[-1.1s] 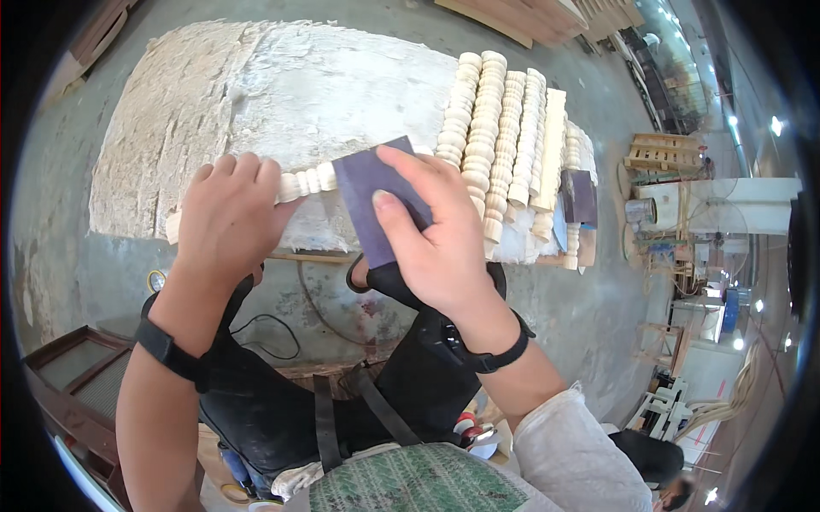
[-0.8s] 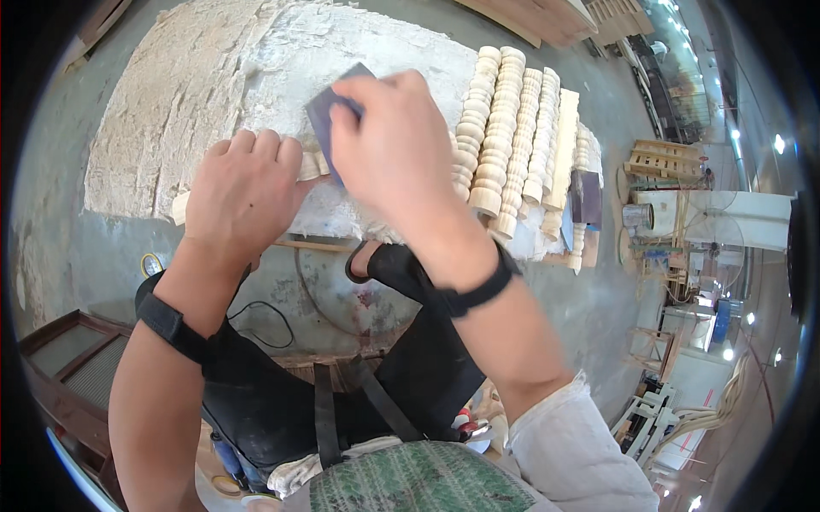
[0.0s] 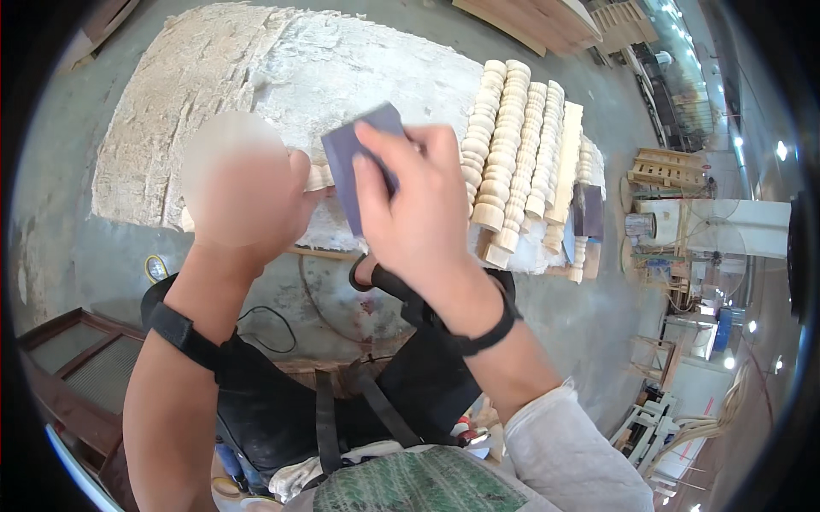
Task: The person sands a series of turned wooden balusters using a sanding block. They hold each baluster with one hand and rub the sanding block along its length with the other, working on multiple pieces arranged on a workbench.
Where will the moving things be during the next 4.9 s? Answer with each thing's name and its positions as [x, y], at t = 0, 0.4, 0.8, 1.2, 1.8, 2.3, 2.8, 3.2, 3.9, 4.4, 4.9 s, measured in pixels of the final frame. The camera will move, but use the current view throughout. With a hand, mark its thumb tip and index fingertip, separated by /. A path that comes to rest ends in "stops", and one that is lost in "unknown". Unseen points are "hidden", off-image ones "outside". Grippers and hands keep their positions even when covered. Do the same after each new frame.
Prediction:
turned wooden baluster: [316, 177] [319, 174] [326, 178] [325, 176] [321, 178] [320, 178] [324, 179] [323, 177] [325, 174] [333, 173] [342, 169]
purple sanding block: [366, 166] [363, 235] [436, 200] [367, 123] [384, 165] [384, 189] [447, 209] [361, 117] [389, 183] [420, 174] [376, 120]
left hand: [310, 194]/[288, 177] [305, 192]/[280, 181] [310, 189]/[286, 181] [306, 194]/[285, 183] [305, 196]/[286, 181] [302, 193]/[282, 181] [293, 196]/[278, 188] [301, 193]/[283, 183] [309, 189]/[278, 182] [317, 189]/[289, 178] [334, 188]/[315, 170]
right hand: [363, 163]/[366, 133] [357, 245]/[357, 205] [430, 196]/[440, 160] [366, 120]/[371, 101] [372, 184]/[366, 156] [374, 218]/[364, 184] [445, 211]/[455, 173] [363, 114]/[365, 93] [381, 198]/[378, 169] [427, 172]/[430, 142] [381, 116]/[381, 99]

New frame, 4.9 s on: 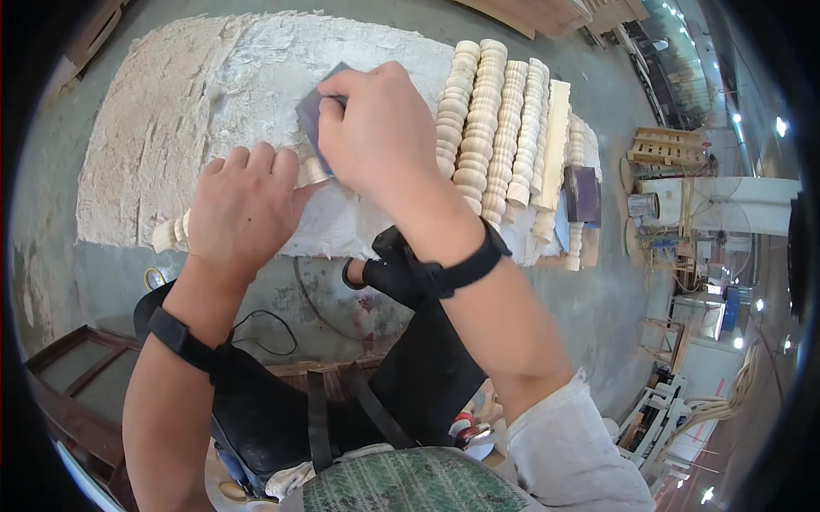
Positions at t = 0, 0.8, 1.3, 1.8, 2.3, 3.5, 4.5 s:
turned wooden baluster: [305, 173] [304, 177] [302, 173] [301, 174] [295, 177] [292, 176] [252, 201]
purple sanding block: [333, 118] [345, 140] [431, 205] [355, 145] [383, 165] [419, 259] [406, 217]
left hand: [299, 192]/[277, 177] [301, 193]/[279, 183] [307, 185]/[277, 180] [302, 190]/[277, 182] [309, 186]/[281, 180] [294, 188]/[271, 180] [236, 221]/[237, 182]
right hand: [337, 113]/[336, 95] [344, 132]/[347, 112] [451, 190]/[446, 158] [350, 140]/[350, 120] [377, 151]/[380, 129] [432, 251]/[427, 220] [411, 216]/[412, 172]

